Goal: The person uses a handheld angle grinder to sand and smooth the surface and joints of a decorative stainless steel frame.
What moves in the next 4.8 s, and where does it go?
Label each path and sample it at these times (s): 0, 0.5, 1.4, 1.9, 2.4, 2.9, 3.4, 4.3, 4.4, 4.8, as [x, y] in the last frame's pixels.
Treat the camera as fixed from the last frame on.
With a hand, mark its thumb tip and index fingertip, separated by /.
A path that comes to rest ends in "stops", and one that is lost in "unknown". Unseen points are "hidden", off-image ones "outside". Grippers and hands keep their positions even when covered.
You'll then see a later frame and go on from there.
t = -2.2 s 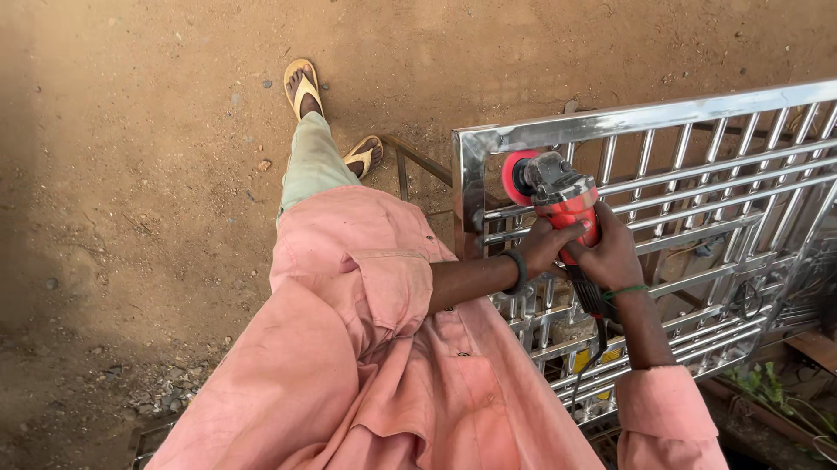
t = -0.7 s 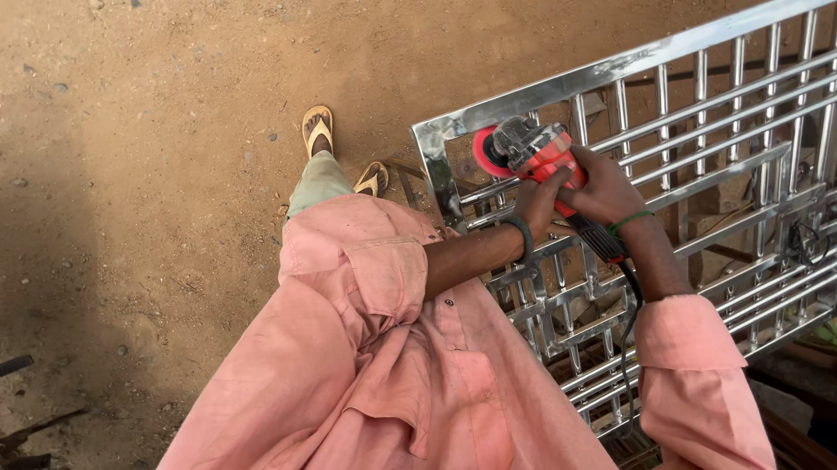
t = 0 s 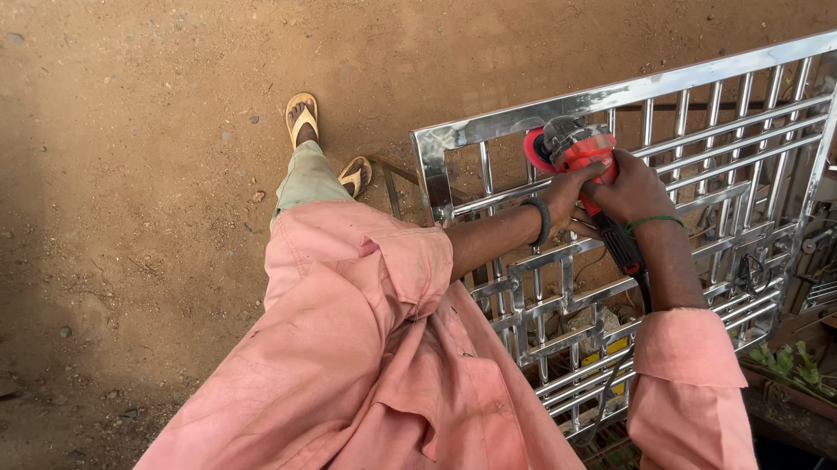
red and black angle grinder: [591, 167] [594, 165] [577, 183] [582, 153] [559, 139] [549, 133] [579, 122] [614, 113] [618, 111] [624, 111]
left hand: [602, 161]/[599, 178] [609, 154]/[608, 179] [577, 194]/[569, 210] [585, 155]/[584, 184] [547, 163]/[542, 187] [512, 160]/[517, 172] [566, 141]/[558, 161] [603, 126]/[590, 149] [610, 125]/[593, 151] [629, 121]/[601, 154]
right hand: [588, 182]/[603, 164] [598, 179]/[610, 159] [573, 200]/[594, 185] [576, 177]/[599, 177] [529, 151]/[578, 154] [536, 124]/[601, 133] [568, 117]/[620, 128] [611, 96]/[655, 114] [616, 93]/[659, 110] [622, 94]/[654, 109]

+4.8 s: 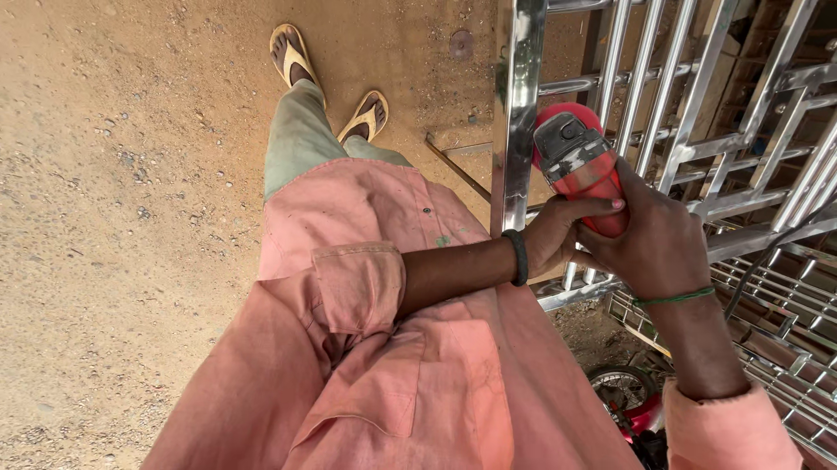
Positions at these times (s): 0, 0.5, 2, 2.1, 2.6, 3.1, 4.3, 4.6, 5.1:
red and black angle grinder: [588, 184] [585, 231] [580, 225] [581, 243] [568, 258] [571, 250] [588, 178] [629, 145] [638, 141]
left hand: [611, 208]/[620, 203] [599, 257]/[608, 244] [585, 250]/[590, 241] [587, 271]/[592, 263] [560, 290]/[566, 279] [567, 283]/[574, 262] [603, 210]/[595, 169] [651, 164]/[627, 142] [668, 143]/[639, 141]
right hand: [579, 233]/[612, 157] [574, 268]/[617, 208] [577, 269]/[636, 205] [578, 289]/[630, 222] [569, 308]/[612, 260] [579, 301]/[616, 250] [586, 248]/[635, 182] [628, 217]/[663, 135] [644, 208]/[658, 122]

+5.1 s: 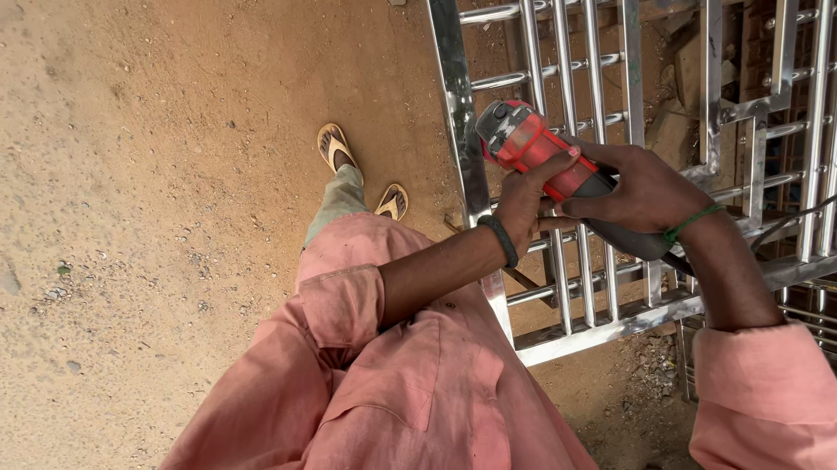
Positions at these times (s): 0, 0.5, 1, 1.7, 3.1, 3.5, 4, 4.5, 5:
red and black angle grinder: [549, 161] [546, 231] [530, 192] [522, 153] [523, 90] [529, 150] [522, 85] [520, 88] [508, 158]
left hand: [566, 156]/[564, 165] [567, 259]/[562, 230] [557, 214]/[546, 204] [547, 172]/[540, 166] [535, 89]/[544, 107] [549, 170]/[548, 159] [541, 90]/[540, 110] [537, 96]/[545, 119] [519, 179]/[523, 170]
right hand: [562, 211]/[563, 144] [532, 280]/[570, 218] [524, 240]/[555, 179] [520, 199]/[548, 131] [534, 133]/[540, 56] [529, 199]/[551, 127] [530, 133]/[544, 60] [520, 137]/[536, 61] [502, 206]/[541, 142]

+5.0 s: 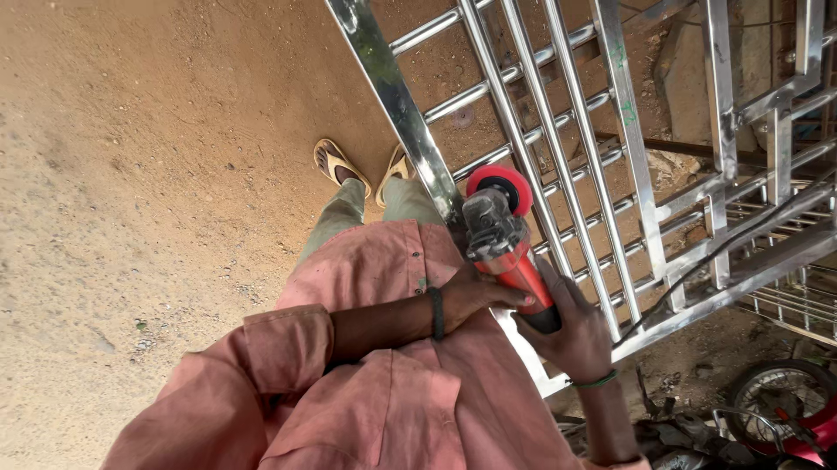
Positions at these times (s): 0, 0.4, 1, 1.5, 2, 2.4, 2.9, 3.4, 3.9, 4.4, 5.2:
red and black angle grinder: [511, 265] [511, 255] [508, 231] [528, 259] [508, 267] [435, 318] [435, 303] [419, 293] [414, 295] [420, 294] [422, 297]
left hand: [526, 294]/[529, 261] [518, 295]/[519, 265] [521, 267]/[512, 239] [524, 304]/[523, 290] [505, 308]/[504, 259] [437, 348]/[452, 335] [436, 331]/[434, 290] [413, 321]/[442, 307] [411, 328]/[413, 291] [412, 326]/[419, 306] [421, 330]/[422, 296]
right hand: [514, 318]/[541, 254] [518, 299]/[542, 231] [531, 279]/[536, 207] [552, 290]/[563, 227] [505, 309]/[532, 230] [417, 365]/[462, 301] [413, 339]/[438, 302] [392, 329]/[418, 297] [385, 328]/[408, 302] stops

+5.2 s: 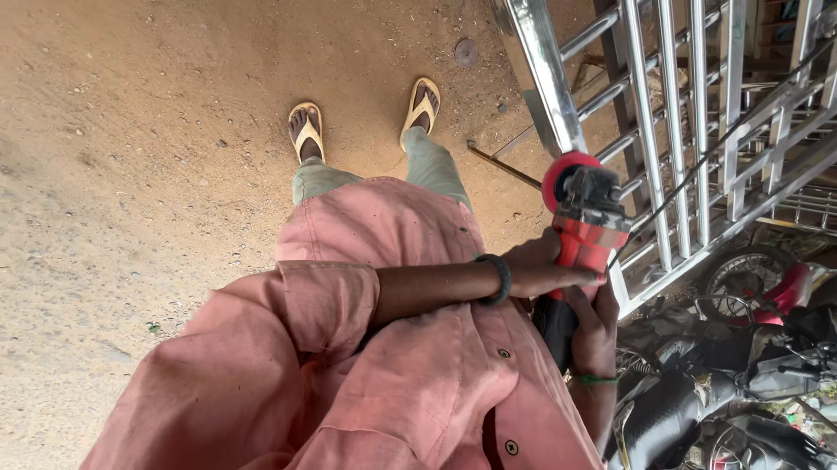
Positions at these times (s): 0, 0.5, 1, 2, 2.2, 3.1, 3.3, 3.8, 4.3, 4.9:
red and black angle grinder: [585, 245] [548, 241] [534, 233] [532, 223] [532, 227] [552, 252] [554, 254] [616, 168] [617, 124] [673, 89]
left hand: [595, 277]/[558, 246] [560, 269]/[570, 258] [549, 256]/[563, 254] [547, 247]/[558, 249] [547, 251]/[561, 254] [564, 284]/[571, 275] [567, 289]/[573, 259] [634, 206]/[632, 185] [633, 156]/[634, 133] [715, 85]/[690, 76]
right hand: [570, 285]/[573, 256] [536, 288]/[580, 227] [526, 285]/[562, 223] [524, 273]/[555, 212] [525, 280]/[559, 223] [535, 295]/[583, 247] [536, 293]/[589, 250] [611, 221]/[666, 148] [635, 178]/[664, 86] [689, 143]/[669, 67]

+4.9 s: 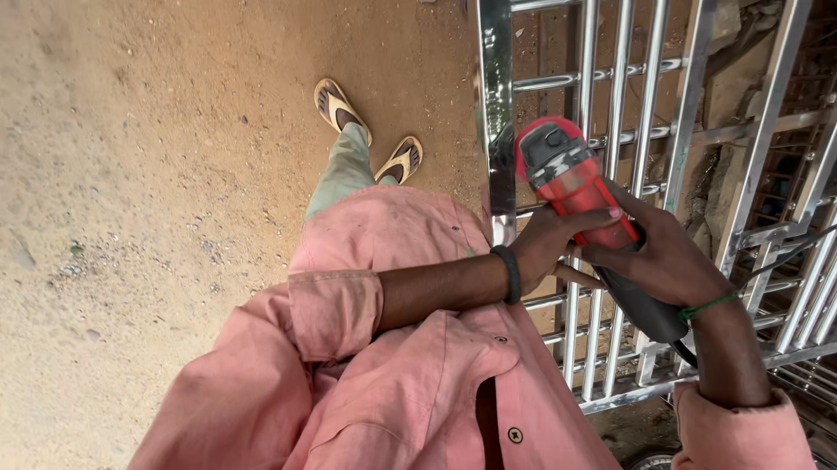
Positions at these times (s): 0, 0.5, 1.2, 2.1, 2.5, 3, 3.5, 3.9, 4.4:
red and black angle grinder: [586, 209] [560, 251] [574, 199] [603, 213] [585, 251] [570, 222] [567, 235] [563, 185] [588, 120]
left hand: [611, 214]/[607, 209] [583, 266]/[590, 254] [591, 222]/[590, 213] [273, 220]/[280, 226] [279, 216]/[279, 219] [354, 164]/[355, 161] [566, 264]/[559, 252] [575, 209]/[566, 193] [604, 131]/[601, 125]
right hand: [583, 258]/[590, 191] [559, 305]/[580, 226] [568, 249]/[588, 180] [597, 257]/[601, 189] [577, 295]/[611, 230] [564, 264]/[593, 199] [570, 280]/[600, 214] [559, 236]/[600, 165] [586, 173]/[606, 88]

